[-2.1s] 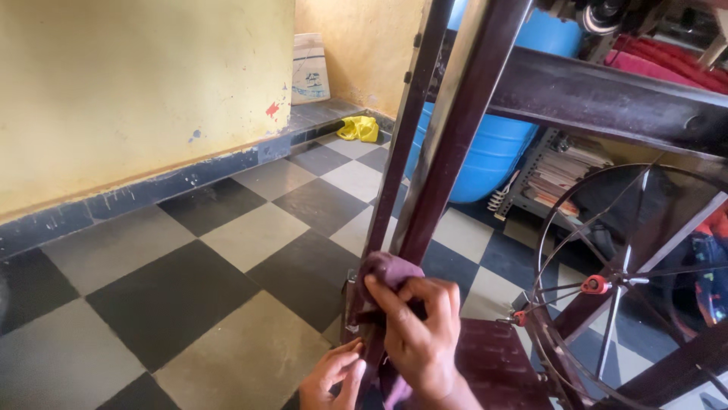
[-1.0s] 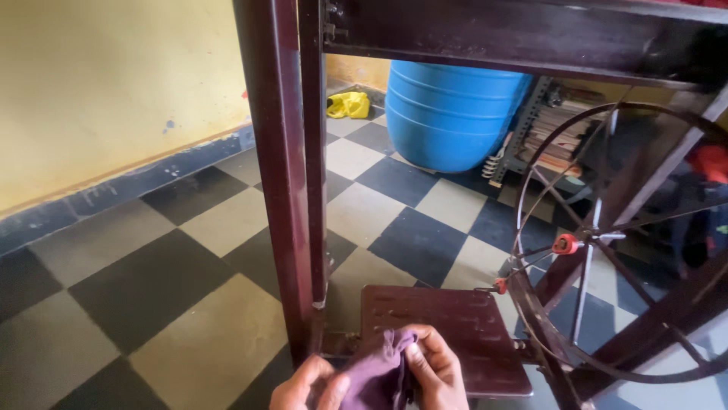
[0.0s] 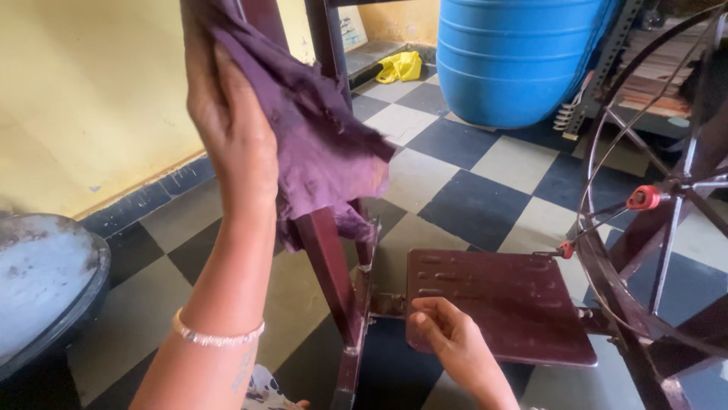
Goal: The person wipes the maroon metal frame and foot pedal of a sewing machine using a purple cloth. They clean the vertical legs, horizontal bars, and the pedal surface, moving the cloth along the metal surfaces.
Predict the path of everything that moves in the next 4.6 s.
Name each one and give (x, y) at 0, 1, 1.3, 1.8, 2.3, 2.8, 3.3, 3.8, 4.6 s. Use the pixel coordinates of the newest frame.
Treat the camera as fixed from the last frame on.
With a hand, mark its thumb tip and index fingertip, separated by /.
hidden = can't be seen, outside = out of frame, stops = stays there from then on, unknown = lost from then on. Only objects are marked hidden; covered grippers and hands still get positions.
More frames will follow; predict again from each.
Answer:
purple cloth: (313, 142) (340, 225) (340, 239) (353, 300) (341, 266) (349, 282) (348, 276) (345, 291) (343, 298)
left hand: (227, 54)/(205, 13) (327, 170)/(272, 143) (333, 208)/(298, 186) (347, 280)/(329, 264) (335, 251)/(304, 228) (350, 291)/(341, 279) (332, 291)/(305, 262) (326, 304)/(302, 278) (329, 307)/(323, 294)
right hand: (419, 318)/(414, 306) (335, 332)/(355, 287) (342, 355)/(354, 302) (348, 360)/(352, 312) (346, 347)/(356, 297) (343, 322)/(355, 286) (341, 308)/(349, 293) (338, 311)/(350, 292) (343, 307)/(350, 281)

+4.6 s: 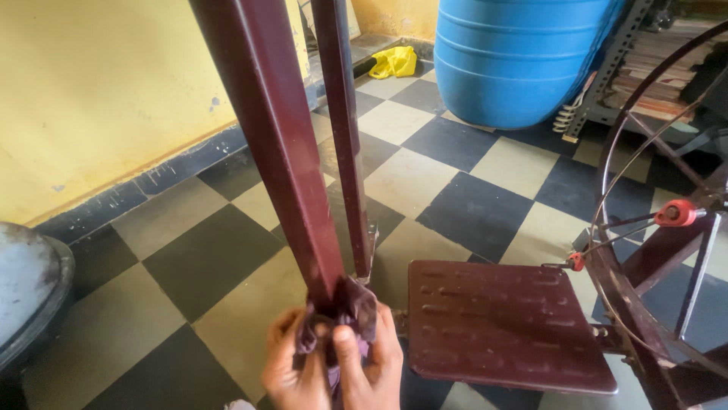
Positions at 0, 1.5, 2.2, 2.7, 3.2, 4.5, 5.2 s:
purple cloth: (341, 319) (350, 348) (381, 390) (375, 389) (357, 343) (399, 331) (400, 329)
left hand: (325, 327)/(318, 312) (339, 360)/(336, 346) (355, 352)/(359, 347) (358, 374)/(348, 361) (311, 363)/(331, 341) (342, 358)/(346, 338) (351, 362)/(349, 342)
right hand: (342, 331)/(350, 301) (362, 353)/(357, 338) (435, 362)/(415, 370) (409, 374)/(388, 370) (361, 348)/(350, 325) (383, 347)/(406, 323) (387, 353)/(406, 324)

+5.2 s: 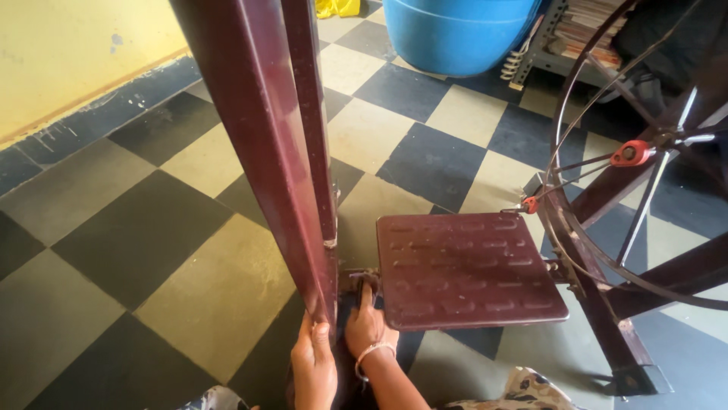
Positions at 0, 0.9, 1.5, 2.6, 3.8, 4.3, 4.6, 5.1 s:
purple cloth: (364, 285) (364, 284) (349, 299) (347, 287) (348, 312) (344, 325) (345, 338) (337, 343)
right hand: (354, 309)/(370, 279) (354, 310)/(371, 277) (345, 329)/(340, 292) (346, 313)/(338, 275) (342, 296)/(336, 263) (352, 331)/(340, 311) (359, 339)/(362, 332) (343, 337)/(340, 321)

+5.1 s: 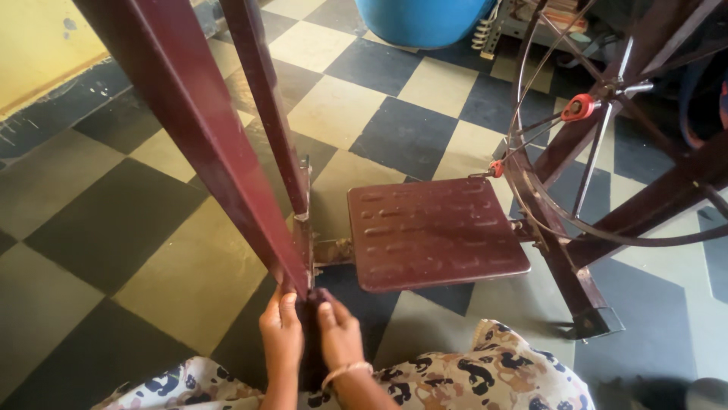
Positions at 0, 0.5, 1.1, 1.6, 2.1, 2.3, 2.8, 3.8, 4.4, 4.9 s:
purple cloth: (317, 313) (317, 296) (316, 299) (319, 290) (321, 297) (318, 312) (318, 312) (321, 306) (322, 301) (320, 295)
left hand: (289, 295)/(288, 282) (289, 296)/(289, 284) (289, 295)/(290, 282) (291, 295)/(291, 281) (291, 294)/(298, 284) (291, 295)/(297, 287) (288, 300)/(289, 298) (290, 300)/(286, 309) stops
right hand: (322, 307)/(320, 293) (314, 314)/(315, 288) (314, 308)/(315, 280) (319, 312)/(313, 274) (316, 313)/(313, 278) (324, 322)/(309, 294) (324, 323)/(310, 294) (325, 331)/(314, 294) (323, 331)/(313, 297) (324, 314)/(311, 281)

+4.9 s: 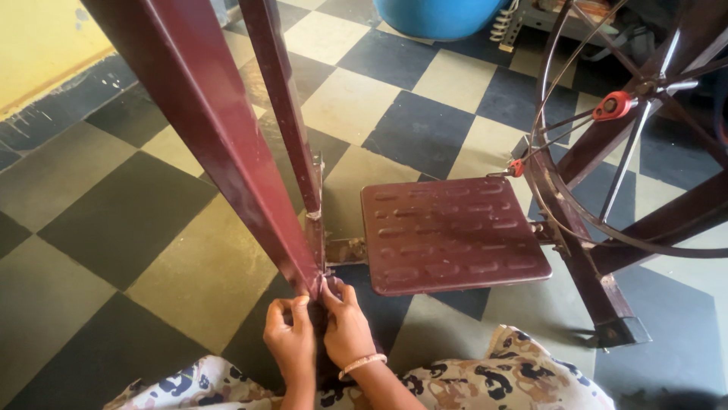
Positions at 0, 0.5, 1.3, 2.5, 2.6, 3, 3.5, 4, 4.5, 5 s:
purple cloth: (331, 294) (330, 305) (330, 316) (364, 326) (370, 327) (390, 337) (396, 311) (407, 313) (407, 313) (471, 304)
left hand: (302, 297)/(299, 306) (300, 298)/(299, 303) (302, 297)/(300, 300) (342, 302)/(352, 298) (352, 303)/(359, 299) (361, 286)/(362, 284) (377, 280)/(363, 263) (375, 285)/(366, 266) (375, 283)/(365, 264) (367, 286)/(362, 272)
right hand: (335, 313)/(322, 279) (336, 325)/(322, 298) (343, 337)/(320, 313) (415, 300)/(378, 311) (393, 313)/(375, 308) (435, 311)/(438, 310) (443, 293)/(409, 272) (478, 301)/(468, 275) (478, 296)/(464, 270) (547, 312)/(535, 289)

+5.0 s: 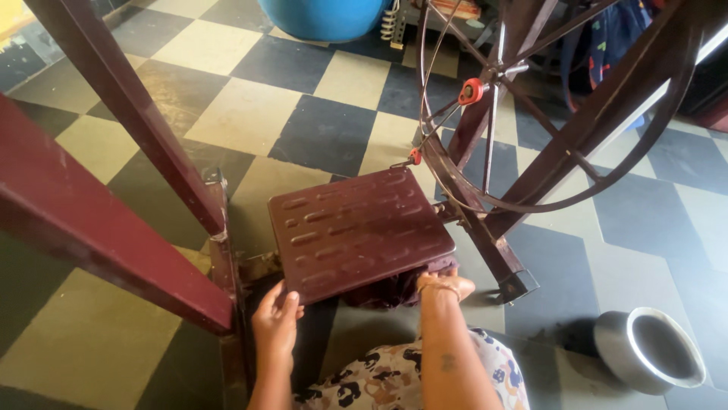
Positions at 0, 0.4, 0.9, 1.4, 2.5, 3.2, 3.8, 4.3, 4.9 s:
purple cloth: (400, 289) (418, 289) (381, 299) (369, 285) (348, 257) (387, 240) (327, 253) (420, 216) (300, 227)
left hand: (294, 295)/(287, 282) (275, 308)/(280, 297) (316, 291)/(323, 277) (311, 289)/(314, 292) (269, 285)/(270, 277) (287, 294)/(290, 287) stops
right hand: (464, 281)/(453, 263) (475, 274)/(448, 251) (477, 258)/(422, 241) (482, 253)/(422, 231) (369, 186)/(394, 161) (415, 207)/(423, 190) (298, 256)/(294, 233) (411, 209)/(411, 192) (287, 238)/(276, 225)

